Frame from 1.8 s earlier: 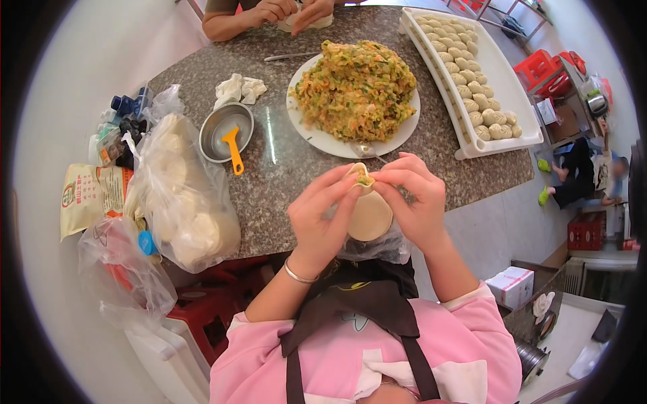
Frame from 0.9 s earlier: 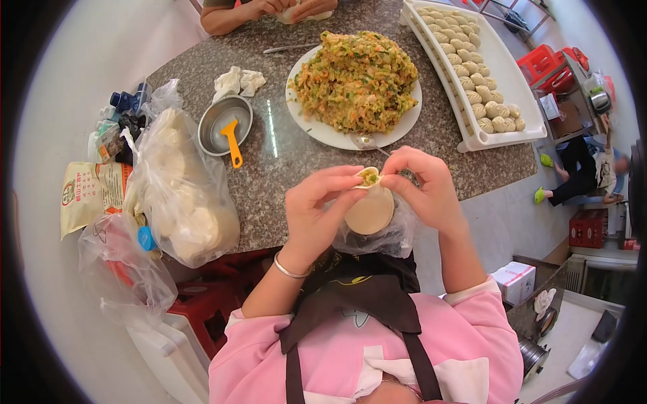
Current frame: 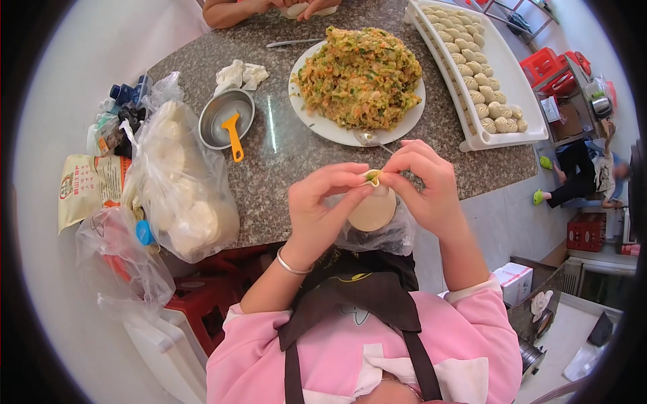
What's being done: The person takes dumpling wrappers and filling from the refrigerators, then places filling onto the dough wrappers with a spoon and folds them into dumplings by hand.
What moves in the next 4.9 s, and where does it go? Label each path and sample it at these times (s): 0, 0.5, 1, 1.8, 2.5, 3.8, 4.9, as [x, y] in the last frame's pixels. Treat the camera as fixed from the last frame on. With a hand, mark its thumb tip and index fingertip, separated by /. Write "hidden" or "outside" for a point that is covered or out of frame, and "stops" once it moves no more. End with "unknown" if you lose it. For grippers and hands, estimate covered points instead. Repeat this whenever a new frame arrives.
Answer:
pleated dumpling: [373, 182] [379, 181] [377, 177] [386, 183] [375, 177] [387, 180] [516, 102]
left hand: [364, 192]/[362, 177] [364, 190]/[368, 175] [366, 183]/[363, 170] [367, 186]/[372, 173] [368, 170]/[369, 158] [367, 162]/[391, 157] [375, 236]/[388, 207]
right hand: [385, 181]/[391, 175] [389, 177]/[395, 172] [387, 176]/[392, 168] [392, 173]/[395, 166] [388, 167]/[390, 162] [403, 173]/[401, 160] [509, 88]/[509, 94]

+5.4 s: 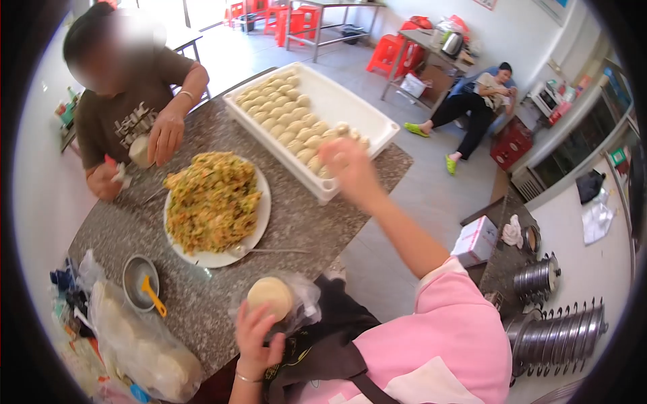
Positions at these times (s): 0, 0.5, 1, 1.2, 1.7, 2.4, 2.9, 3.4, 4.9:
round dough wrapper made into a dumpling: [270, 298] [270, 298] [270, 300] [266, 301] [269, 302] [270, 301] [269, 304] [264, 302] [234, 270]
metal spoon: [266, 250] [266, 250] [266, 250] [266, 250] [266, 250] [266, 250] [266, 250] [266, 250] [249, 265]
left hand: [283, 331]/[276, 312] [255, 309]/[246, 298] [258, 311]/[253, 307] [257, 311]/[245, 305] [260, 310]/[247, 303] [261, 311]/[250, 306] [260, 310]/[254, 309] [261, 310]/[253, 309] [208, 276]/[224, 260]
right hand: [321, 159]/[321, 158] [272, 289]/[268, 281] [265, 294]/[254, 287] [262, 294]/[252, 289] [261, 293]/[253, 289] [269, 298]/[266, 295] [266, 300]/[261, 295] [272, 300]/[255, 288] [279, 267]/[265, 261]

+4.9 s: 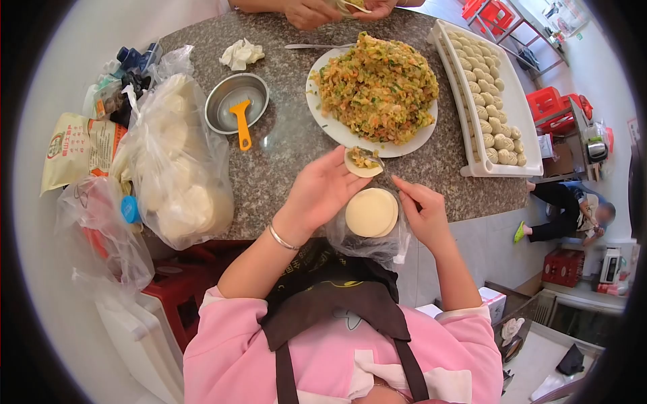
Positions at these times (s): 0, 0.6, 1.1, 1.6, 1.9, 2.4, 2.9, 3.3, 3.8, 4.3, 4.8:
round dough wrapper made into a dumpling: [363, 163] [355, 163] [338, 161] [352, 169] [360, 168] [353, 166] [355, 172] [376, 192] [378, 195] [379, 202] [375, 193]
metal spoon: [386, 171] [392, 160] [372, 175] [403, 167] [406, 168] [385, 178] [398, 161] stops
left hand: [339, 148]/[365, 147] [334, 151]/[356, 147] [318, 154]/[341, 148] [332, 155]/[354, 152] [338, 150]/[363, 149] [332, 151]/[356, 150] [355, 191]/[355, 152] [373, 209]/[371, 174] [374, 211]/[375, 196] [367, 215]/[372, 207] [366, 209]/[364, 196]
right hand: [404, 195]/[397, 179] [405, 188]/[399, 173] [404, 196]/[392, 181] [419, 191]/[415, 173] [421, 192]/[417, 174] [410, 198]/[401, 183] [414, 184]/[413, 169] [392, 202]/[394, 187] [393, 200]/[396, 190] [395, 203]/[397, 193] [395, 197]/[398, 192]

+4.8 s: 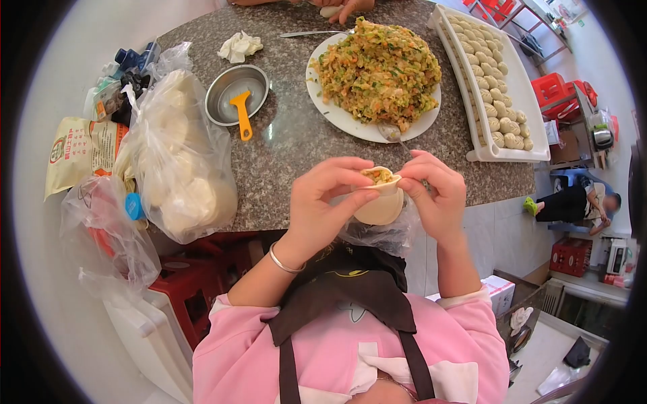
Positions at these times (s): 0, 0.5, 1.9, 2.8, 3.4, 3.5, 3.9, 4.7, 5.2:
round dough wrapper made into a dumpling: [378, 179] [371, 182] [385, 180] [383, 188] [378, 181] [377, 179] [380, 180] [493, 129] [520, 110]
left hand: [370, 195]/[368, 181] [372, 192]/[365, 184] [370, 188]/[372, 172] [374, 190]/[376, 177] [369, 178]/[372, 169] [369, 177]/[371, 165] [366, 174]/[378, 163] [400, 190]/[405, 156] [372, 192]/[373, 179]
right hand: [399, 183]/[402, 177] [392, 185]/[396, 179] [394, 179]/[399, 174] [386, 183]/[392, 175] [386, 172]/[389, 168] [384, 172]/[386, 167] [392, 167]/[396, 163] [485, 138]/[491, 116] [517, 94]/[521, 109]

